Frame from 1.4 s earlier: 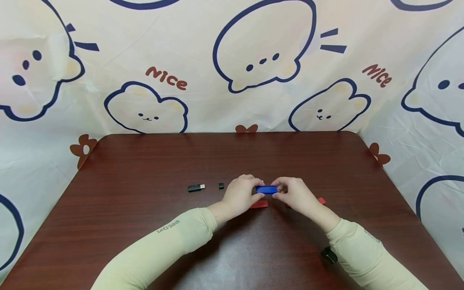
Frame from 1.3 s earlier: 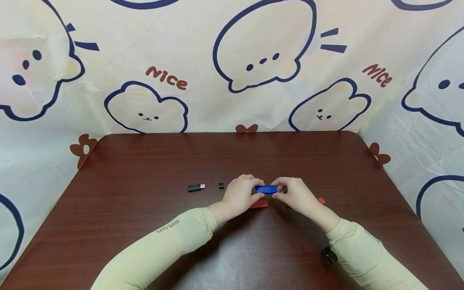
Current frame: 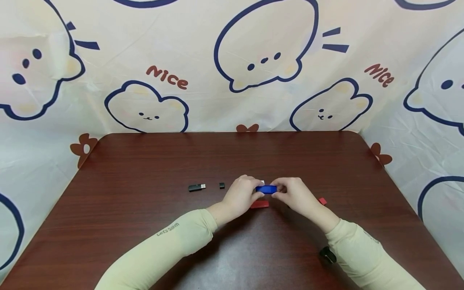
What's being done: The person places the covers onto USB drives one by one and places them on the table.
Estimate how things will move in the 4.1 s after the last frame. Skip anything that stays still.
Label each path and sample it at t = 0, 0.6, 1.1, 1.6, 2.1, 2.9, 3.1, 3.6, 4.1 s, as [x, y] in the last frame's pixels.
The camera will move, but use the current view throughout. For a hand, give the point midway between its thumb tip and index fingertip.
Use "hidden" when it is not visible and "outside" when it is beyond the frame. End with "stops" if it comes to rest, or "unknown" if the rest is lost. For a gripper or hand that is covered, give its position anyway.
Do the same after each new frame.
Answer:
blue USB drive with cap: [267, 189] [267, 189] [266, 191] [266, 191] [267, 190] [281, 185] [284, 184] [291, 183] [293, 182]
left hand: [260, 191] [261, 191] [259, 192] [257, 192] [256, 192] [271, 187] [274, 186] [281, 185] [281, 184]
right hand: [266, 192] [266, 193] [266, 193] [266, 191] [267, 191] [281, 185] [285, 183] [292, 181] [294, 182]

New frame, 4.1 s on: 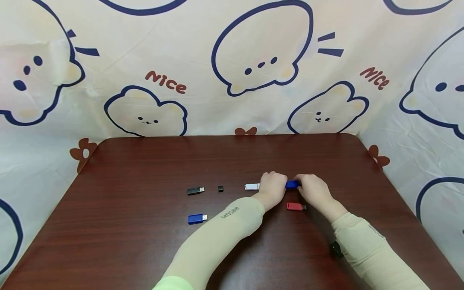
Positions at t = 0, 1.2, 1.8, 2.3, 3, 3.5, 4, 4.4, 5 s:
red USB drive: [294, 207] [294, 207] [294, 207] [300, 207] [297, 206] [290, 201] [272, 196] [265, 197] [262, 198]
red USB cap: hidden hidden hidden hidden [322, 202] [316, 203] [301, 200] [292, 199] [282, 198]
left hand: [279, 186] [281, 185] [285, 186] [294, 207] [289, 209] [285, 204] [268, 199] [260, 199] [257, 200]
right hand: [292, 184] [295, 184] [301, 184] [316, 203] [317, 204] [313, 204] [295, 201] [285, 199] [276, 199]

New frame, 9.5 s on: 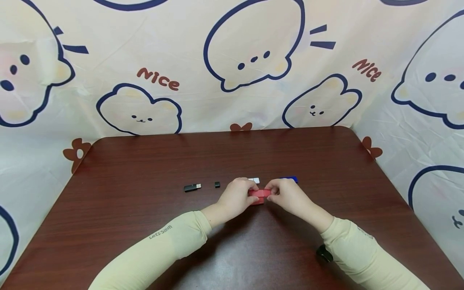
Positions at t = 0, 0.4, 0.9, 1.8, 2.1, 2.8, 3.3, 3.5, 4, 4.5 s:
red USB drive: [257, 193] [257, 193] [258, 194] [263, 195] [267, 195] [285, 195] [292, 193] stops
red USB cap: [268, 193] [268, 193] [268, 194] [273, 194] [278, 194] [295, 194] [301, 193] stops
left hand: [253, 196] [254, 196] [255, 197] [257, 198] [260, 198] [277, 197] [283, 196] stops
right hand: [263, 195] [263, 195] [262, 196] [266, 197] [271, 197] [289, 196] [295, 195] stops

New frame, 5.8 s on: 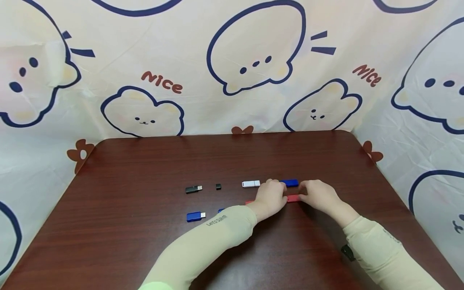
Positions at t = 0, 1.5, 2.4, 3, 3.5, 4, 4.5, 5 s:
black USB drive: [193, 189] hidden [193, 188] [193, 188] [196, 189] [207, 188] [222, 193] [232, 197]
black USB cap: [218, 187] [218, 187] [218, 187] [219, 187] [220, 188] [232, 187] [245, 193] [257, 196]
left hand: [281, 194] [209, 187] [188, 189] [190, 191] [191, 191] [202, 191] [216, 195] [227, 199]
right hand: [294, 194] [241, 188] [213, 188] [213, 189] [215, 192] [226, 190] [240, 193] [252, 196]

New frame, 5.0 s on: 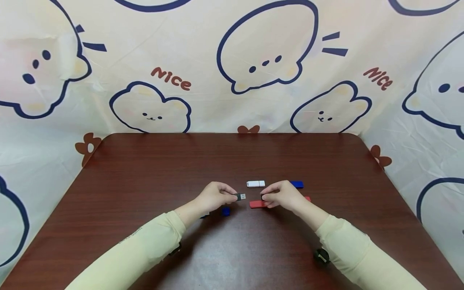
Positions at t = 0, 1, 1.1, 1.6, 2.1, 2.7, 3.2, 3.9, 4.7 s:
black USB drive: [238, 197] [254, 201] stops
black USB cap: [262, 197] [271, 201] [271, 201] [268, 201] stops
left hand: [232, 198] [248, 202] stops
right hand: [257, 196] [266, 200] [266, 201] [263, 201] stops

